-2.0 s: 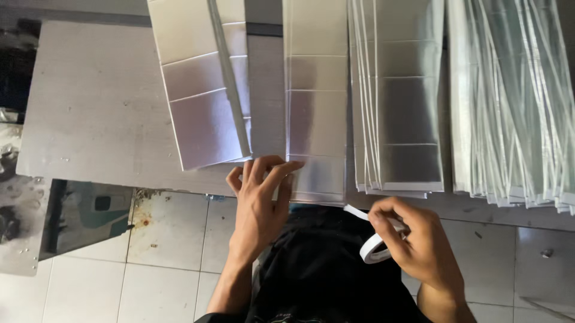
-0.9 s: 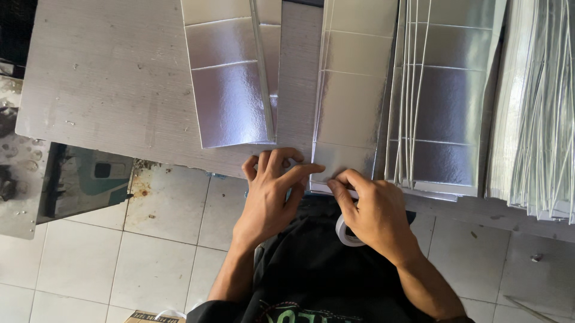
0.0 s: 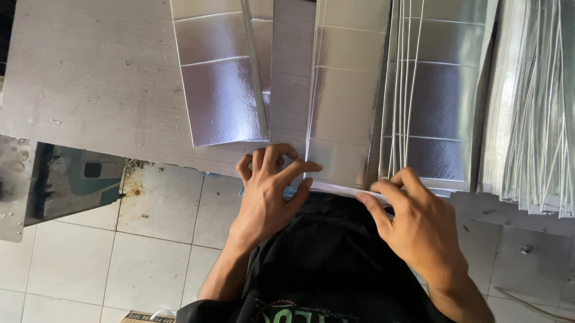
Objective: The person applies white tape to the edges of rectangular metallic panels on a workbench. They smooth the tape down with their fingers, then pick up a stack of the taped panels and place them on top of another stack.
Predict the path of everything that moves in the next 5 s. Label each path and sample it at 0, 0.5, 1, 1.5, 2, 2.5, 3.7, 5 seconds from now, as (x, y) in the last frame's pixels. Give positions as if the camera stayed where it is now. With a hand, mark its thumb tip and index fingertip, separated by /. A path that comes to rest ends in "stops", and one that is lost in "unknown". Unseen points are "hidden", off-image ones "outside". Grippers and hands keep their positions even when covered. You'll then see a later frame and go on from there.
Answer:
white tape roll: (363, 212) (384, 199) (382, 198) hidden hidden hidden (445, 259) (371, 217)
creased silver panel: (346, 74) (346, 74) (346, 74) (346, 74) (346, 74) (346, 74) (347, 74) (431, 62)
left hand: (307, 180)/(318, 169) (310, 179)/(321, 167) (323, 181)/(322, 168) (324, 178)/(332, 169) (337, 183)/(325, 164) (340, 178)/(363, 155) (356, 193)/(370, 169) (297, 178)/(320, 167)
right hand: (361, 198)/(377, 191) (364, 190)/(377, 194) (359, 191)/(380, 203) (363, 188)/(381, 193) (345, 187)/(378, 187) (376, 185)/(373, 185) (444, 273)/(434, 210) (356, 205)/(360, 211)

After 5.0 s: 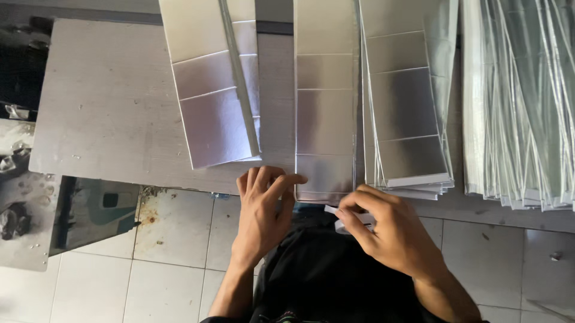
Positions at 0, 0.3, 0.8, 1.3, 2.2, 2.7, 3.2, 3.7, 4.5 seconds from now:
white tape roll: (354, 223) (324, 227) (322, 228) (322, 229) (383, 207) (382, 205) (378, 204) (380, 205) hidden
left hand: (285, 192)/(304, 180) (284, 198)/(302, 184) (282, 202)/(300, 186) (293, 196)/(300, 185) (295, 196)/(306, 186) (296, 195)/(306, 185) (337, 198)/(307, 183) (299, 192)/(306, 184) (351, 189)/(363, 157)
right hand: (338, 212)/(345, 218) (307, 197)/(313, 204) (304, 195)/(310, 202) (304, 196)/(312, 203) (355, 199)/(377, 205) (348, 197)/(378, 201) (349, 196)/(378, 201) (348, 196)/(377, 199) (367, 190)/(375, 203)

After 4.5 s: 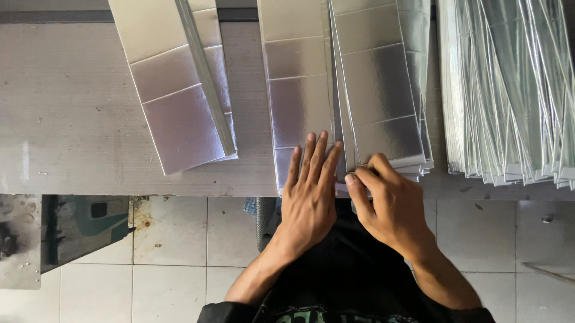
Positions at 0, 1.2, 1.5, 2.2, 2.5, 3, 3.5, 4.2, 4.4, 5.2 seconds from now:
white tape roll: hidden (421, 229) (422, 244) (310, 215) (308, 219) (307, 220) (328, 209) (355, 194) stops
creased silver panel: (299, 83) (302, 55) (382, 51) (389, 60) stops
left hand: (332, 178)/(340, 144) (317, 187)/(325, 144) (423, 174)/(434, 156) (262, 190)/(278, 178) (265, 192)/(279, 183) (269, 190)/(278, 183) (273, 192)/(283, 182) (274, 189)/(285, 181) (275, 189)/(286, 181) (286, 188)/(284, 182)
right hand: (347, 178)/(357, 190) (416, 212)/(424, 227) (437, 240)/(435, 235) (296, 198)/(303, 204) (286, 190)/(294, 199) (287, 189)/(294, 197) (288, 196)/(302, 180) (332, 189)/(347, 190) stops

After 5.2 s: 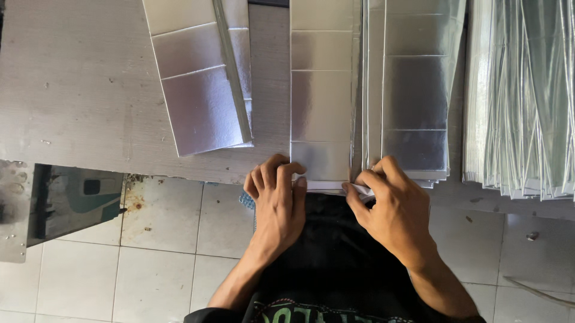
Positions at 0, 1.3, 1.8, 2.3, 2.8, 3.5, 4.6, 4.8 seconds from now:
white tape roll: (367, 193) (414, 220) (411, 228) (412, 233) (410, 247) (318, 218) (369, 197) (379, 193)
creased silver panel: (322, 75) (322, 75) (324, 74) (341, 51) (405, 61) stops
left hand: (304, 180)/(302, 175) (350, 178)/(357, 141) (344, 189)/(356, 156) (357, 180)/(368, 139) (406, 188)/(424, 158) (282, 184)/(295, 173) (288, 185)/(300, 174) (289, 185)/(302, 174)
right hand: (345, 187)/(363, 192) (360, 219)/(367, 228) (390, 224)/(393, 225) (394, 229)/(395, 231) (407, 240)/(402, 247) (299, 183)/(305, 188) (344, 192)/(354, 178) (354, 187)/(374, 189)

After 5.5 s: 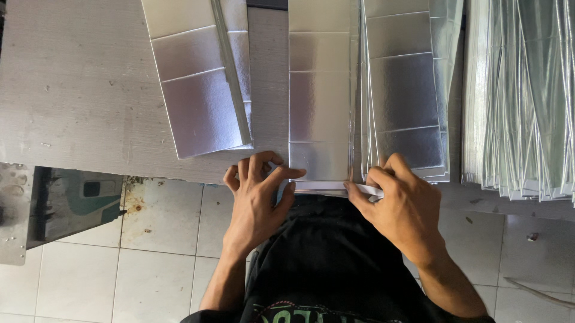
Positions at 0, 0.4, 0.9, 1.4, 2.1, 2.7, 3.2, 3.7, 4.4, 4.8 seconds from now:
white tape roll: (376, 193) (372, 193) (379, 194) (395, 205) (424, 225) (439, 217) (417, 245) (352, 215) (332, 222) (332, 222)
creased silver panel: (319, 76) (319, 76) (319, 76) (319, 76) (320, 76) (319, 47) (411, 55) stops
left hand: (288, 186)/(301, 174) (333, 185)/(301, 173) (283, 178)/(285, 164) (339, 178)/(350, 141) (345, 191)/(350, 150) (326, 165)/(340, 140) (403, 184)/(420, 167) (286, 180)/(298, 173) (279, 185)/(295, 174) (281, 183)/(296, 175)
right hand: (347, 185)/(372, 185) (348, 185)/(373, 189) (352, 185)/(379, 190) (361, 181)/(369, 193) (396, 215)/(420, 220) (424, 208)/(438, 207) (426, 253)/(410, 231) (340, 207)/(343, 213) (307, 184)/(312, 191) (306, 186)/(312, 193)

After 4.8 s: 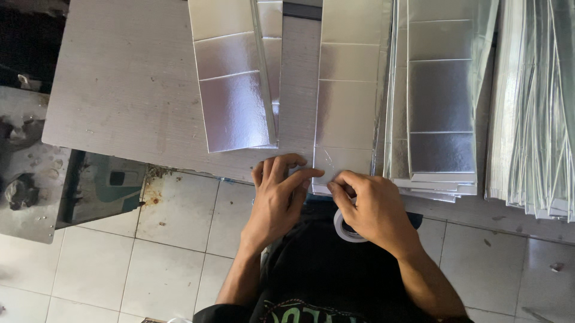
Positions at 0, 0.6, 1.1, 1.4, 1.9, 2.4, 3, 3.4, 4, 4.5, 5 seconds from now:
white tape roll: (352, 225) (378, 214) (399, 205) (395, 202) (392, 201) (389, 200) (391, 204) (393, 226) (396, 265) (432, 271) (437, 276)
creased silver panel: (348, 85) (348, 85) (348, 85) (348, 85) (348, 85) (348, 85) (348, 85) (348, 85) (352, 86) (356, 40) (464, 68)
left hand: (305, 183)/(320, 176) (318, 186)/(329, 178) (319, 187)/(332, 180) (322, 187)/(329, 180) (322, 187)/(329, 178) (329, 181)/(328, 172) (323, 174)/(334, 164) (368, 183)/(379, 147) (379, 201)/(384, 157) (314, 175)/(314, 136) (456, 194)/(474, 169)
right hand: (329, 188)/(334, 195) (338, 197)/(351, 186) (374, 199)/(396, 200) (366, 191)/(399, 209) (364, 189)/(397, 207) (367, 193)/(393, 202) (364, 194)/(391, 200) (383, 191)/(390, 203) (366, 259)/(383, 255) (412, 256)/(420, 267) (421, 257)/(426, 260)

